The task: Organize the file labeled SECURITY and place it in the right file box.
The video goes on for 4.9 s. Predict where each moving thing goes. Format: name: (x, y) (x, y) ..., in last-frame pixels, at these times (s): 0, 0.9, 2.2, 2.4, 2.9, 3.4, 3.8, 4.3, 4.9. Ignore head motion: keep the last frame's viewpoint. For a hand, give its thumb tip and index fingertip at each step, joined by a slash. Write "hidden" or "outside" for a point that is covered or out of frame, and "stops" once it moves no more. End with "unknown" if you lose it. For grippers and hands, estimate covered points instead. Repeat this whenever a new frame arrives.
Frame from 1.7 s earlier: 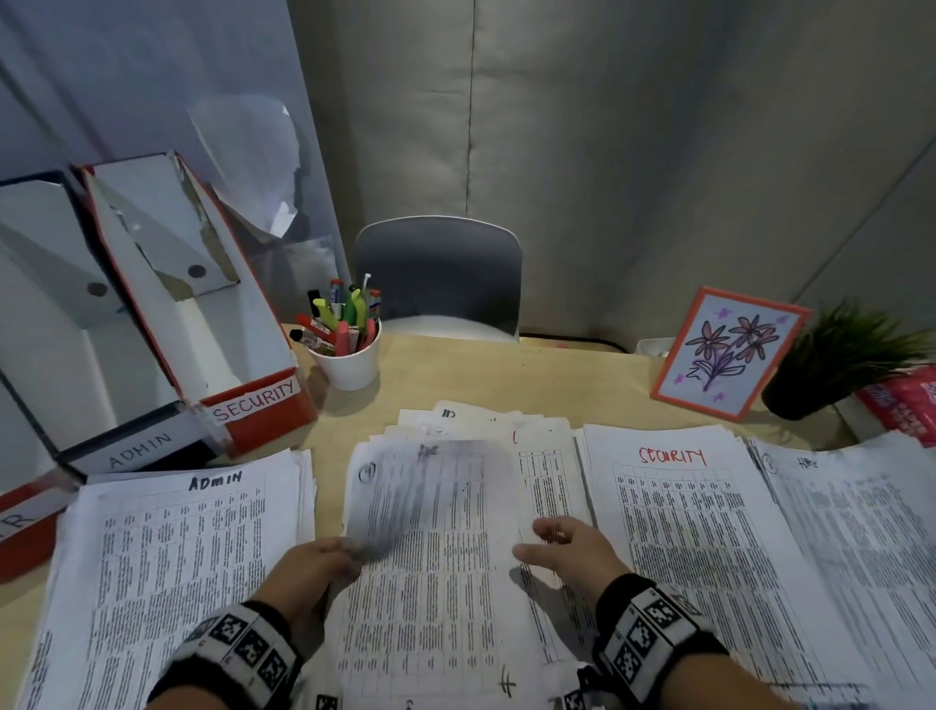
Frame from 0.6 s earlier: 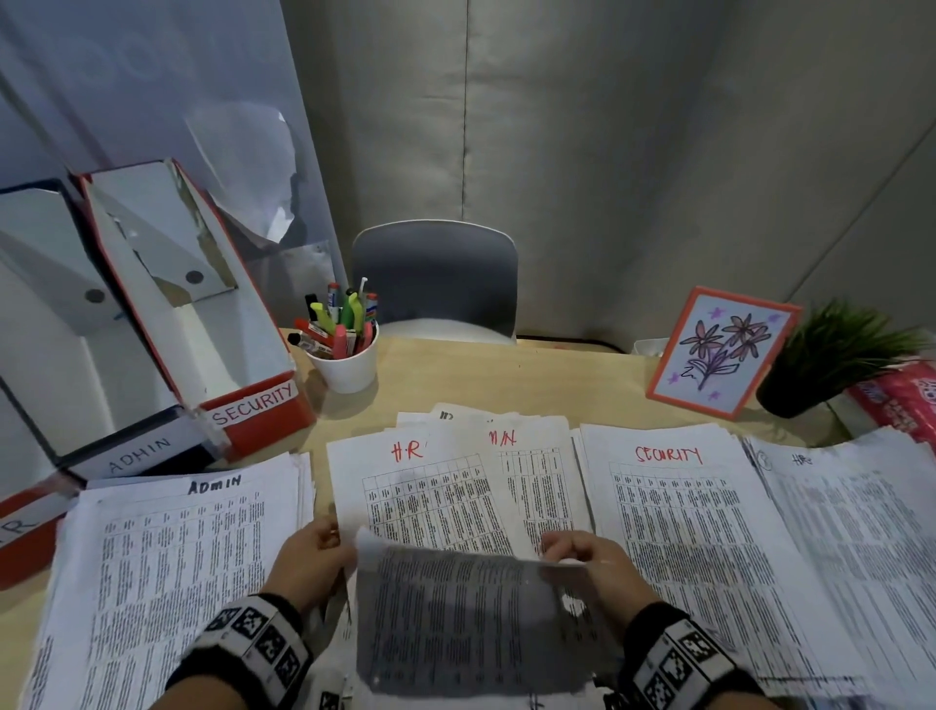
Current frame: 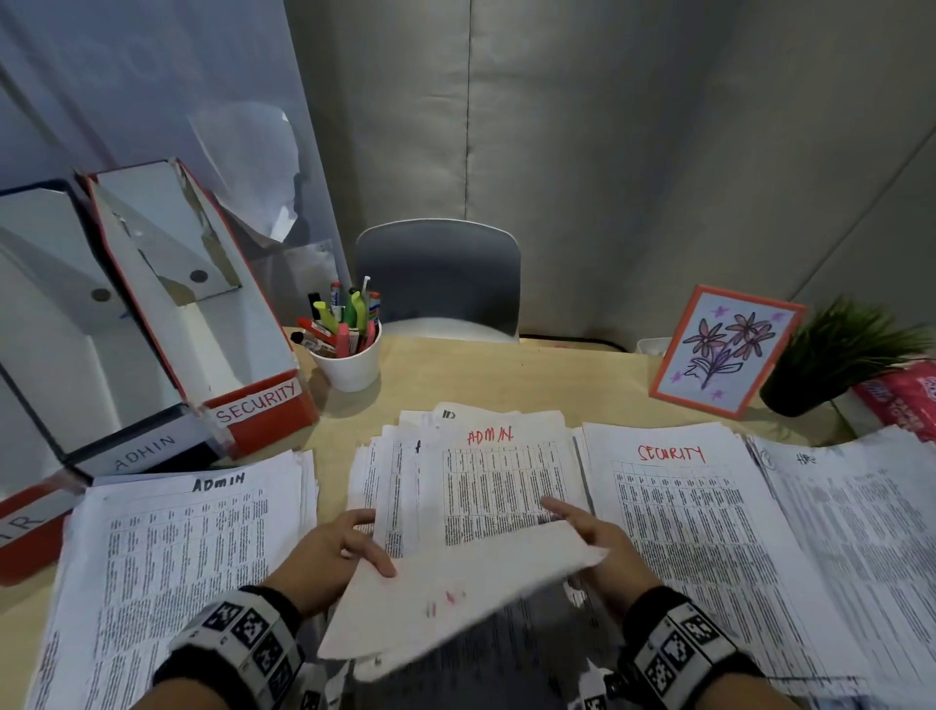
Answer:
printed sheets with black HR heading: (461, 612) (472, 590) hidden hidden hidden (867, 554) stops
printed sheets with red ADMIN heading: (505, 490) (505, 490) (505, 490) (505, 490) (505, 490) (505, 490) (528, 542) (488, 550) (483, 552)
left hand: (377, 573)/(390, 577) (357, 486)/(394, 532) unknown
right hand: (553, 552)/(538, 541) (554, 574)/(547, 563) unknown

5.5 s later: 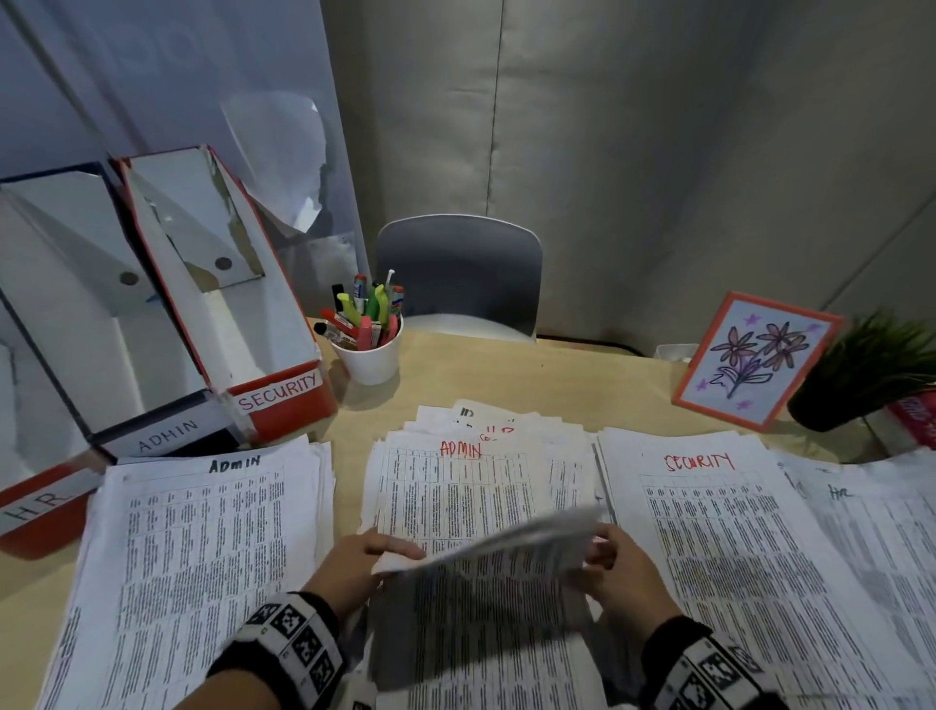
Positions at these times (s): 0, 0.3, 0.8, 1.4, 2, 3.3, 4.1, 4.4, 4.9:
printed sheets with red ADMIN heading: (483, 600) (483, 613) (480, 595) (486, 566) (488, 568) (494, 444) (420, 510) (293, 590) (205, 619)
left hand: (405, 562)/(421, 564) (382, 556)/(413, 541) (395, 532)/(379, 510) (407, 560)/(419, 559) (381, 568)/(407, 531) (423, 448)/(409, 410) (338, 519)/(332, 500) (202, 599)/(190, 570) (108, 654)/(117, 649)
right hand: (567, 582)/(572, 538) (553, 594)/(566, 588) (565, 605)/(568, 592) (557, 568)/(577, 567) (570, 579)/(584, 577) (589, 465)/(581, 429) (510, 521)/(508, 493) (384, 578)/(389, 548) (306, 588)/(327, 539)

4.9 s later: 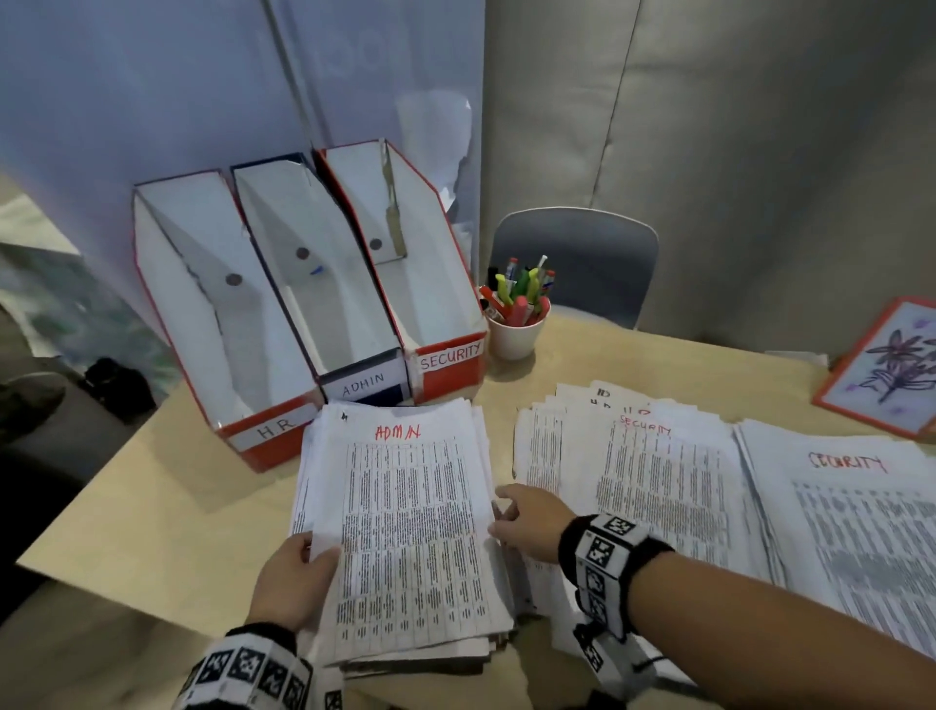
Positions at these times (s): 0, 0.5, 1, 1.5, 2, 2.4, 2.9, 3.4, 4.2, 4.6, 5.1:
printed sheets with red ADMIN heading: (409, 534) (410, 506) stops
printed sheets with SECURITY heading at top edge: (658, 505) (658, 505) (700, 523) (690, 515) (775, 497) (719, 506) (663, 514) (664, 539) (680, 554) (680, 536) (664, 524)
left hand: (334, 551)/(334, 549) (472, 468)/(477, 456) (559, 534)/(551, 517) (560, 511)/(534, 501) (545, 502)/(526, 478) (551, 487)/(546, 501) (561, 476)/(550, 505) (563, 527)/(588, 524) (556, 491)/(545, 473) (574, 513)/(586, 514) (597, 505)/(574, 493)
right hand: (489, 521)/(495, 487) (723, 539)/(718, 523) (731, 549)/(746, 563) (727, 544)/(731, 545) (833, 531)/(822, 543) (775, 534)/(776, 544) (701, 542)/(702, 543) (705, 551)/(694, 512) (706, 565)/(731, 558) (713, 523)/(714, 522) (703, 528)/(698, 513)

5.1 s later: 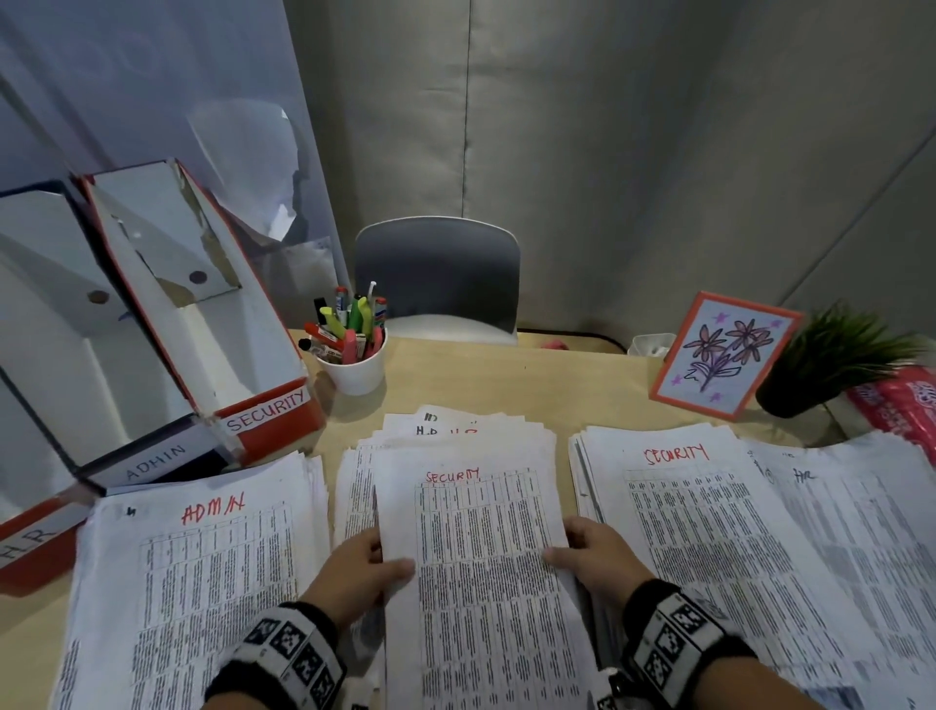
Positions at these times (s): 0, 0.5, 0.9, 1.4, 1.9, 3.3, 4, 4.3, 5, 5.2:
printed sheets with SECURITY heading at top edge: (480, 578) (468, 447) (479, 459) (661, 515) (696, 532) (683, 528) stops
printed sheets with small red SECURITY heading: hidden (483, 632) (483, 632) (483, 632) (483, 632) (495, 565) (472, 564) (465, 569) (465, 579) (471, 579)
left hand: (426, 560)/(411, 545) (379, 461)/(383, 438) (393, 492)/(402, 488) (581, 539)/(569, 554) (616, 538)/(607, 538) (396, 541)/(376, 550) (407, 527)/(387, 554) (400, 571)/(405, 574) (413, 567)/(394, 531) (419, 565)/(403, 538)
right hand: (542, 556)/(539, 540) (559, 470)/(547, 458) (561, 493)/(548, 483) (732, 506)/(744, 529) (781, 557)/(770, 525) (568, 541)/(589, 555) (552, 537)/(542, 537) (536, 566)/(538, 546) (533, 547)/(543, 538) (533, 551)/(547, 544)

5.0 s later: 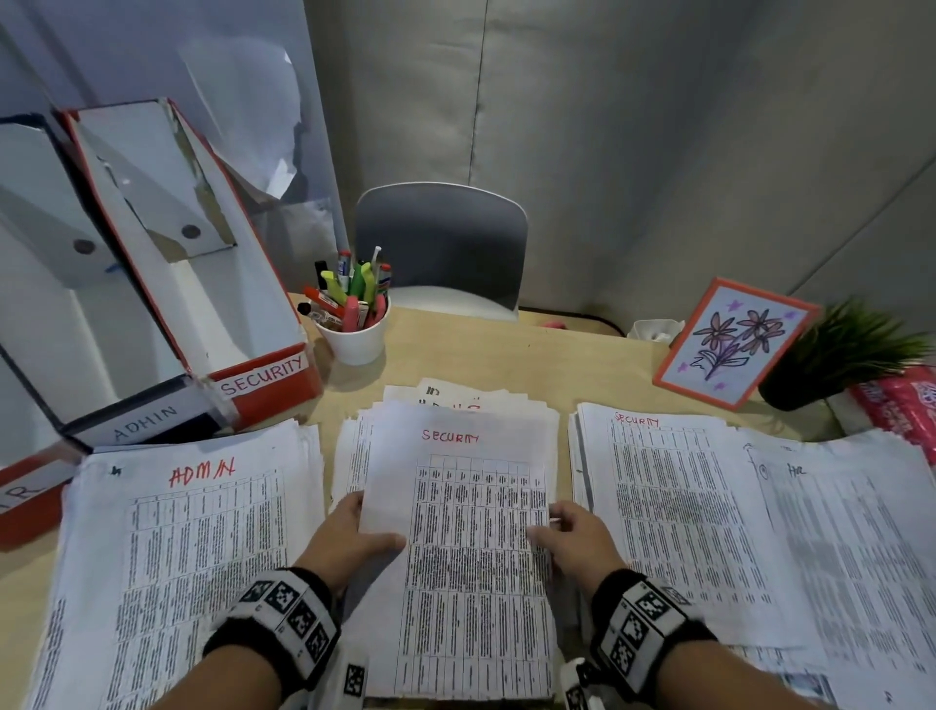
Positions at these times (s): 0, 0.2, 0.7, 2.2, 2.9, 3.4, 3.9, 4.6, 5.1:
printed sheets with small red SECURITY heading: (465, 556) (471, 556) (472, 531) (673, 521) (690, 532) stops
SECURITY sheet with black scribble: hidden hidden hidden (426, 471) (426, 471) (426, 471) (447, 552) (473, 605) (460, 556)
printed sheets with black and red HR headings: hidden hidden hidden hidden hidden hidden (451, 418) (456, 493) (441, 416)
left hand: (410, 540)/(391, 504) (415, 538)/(399, 511) (427, 511)/(431, 494) (574, 503)/(570, 513) (553, 483)/(543, 470) (365, 493)/(332, 474) (385, 523)/(368, 510) (388, 493)/(373, 511) (361, 501)/(371, 496)
right hand: (530, 526)/(541, 518) (530, 530)/(545, 524) (524, 508)/(544, 497) (744, 506)/(729, 503) (737, 516)/(745, 472) (536, 522)/(540, 503) (505, 539)/(541, 539) (565, 558)/(540, 562) (539, 531)/(533, 536)

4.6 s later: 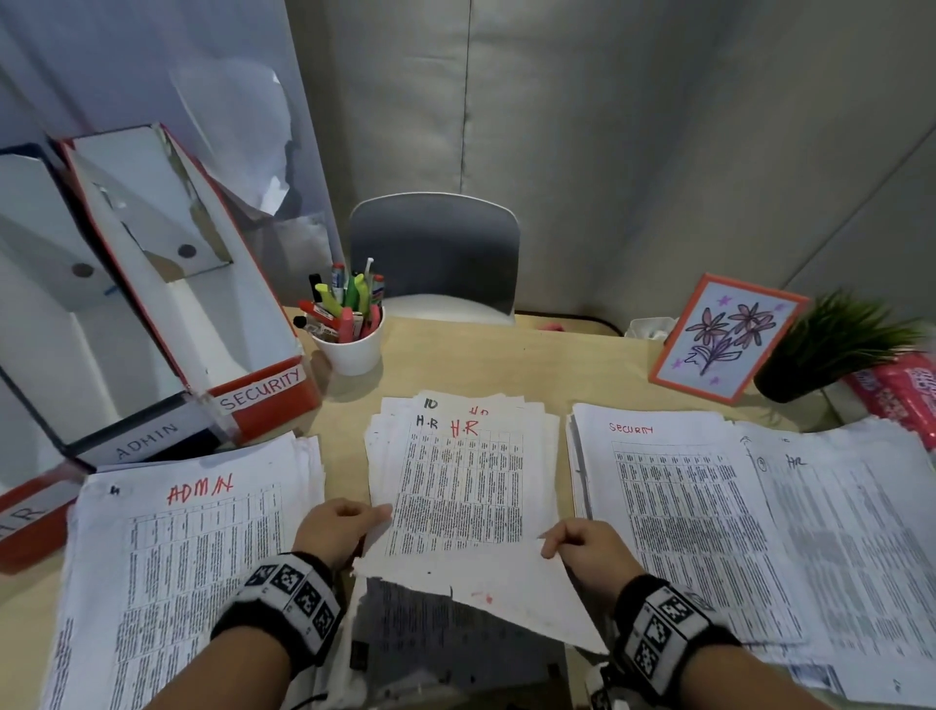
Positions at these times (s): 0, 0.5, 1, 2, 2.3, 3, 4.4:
SECURITY sheet with black scribble: (475, 608) (460, 559) (464, 567) (687, 522) stops
printed sheets with black and red HR headings: (456, 498) (439, 421) (443, 427) (439, 529) (457, 535) (477, 574) (476, 600)
left hand: (389, 501)/(374, 519) (362, 510)/(372, 504) (369, 530)/(367, 507) (382, 529)/(383, 527) (387, 535)/(393, 531) (359, 559)/(384, 541) (355, 516)/(369, 505)
right hand: (567, 558)/(542, 563) (540, 532)/(534, 537) (543, 533)/(538, 548) (769, 501)/(758, 490) (720, 478)/(714, 458) (536, 527)/(535, 527) (547, 541)/(543, 534)

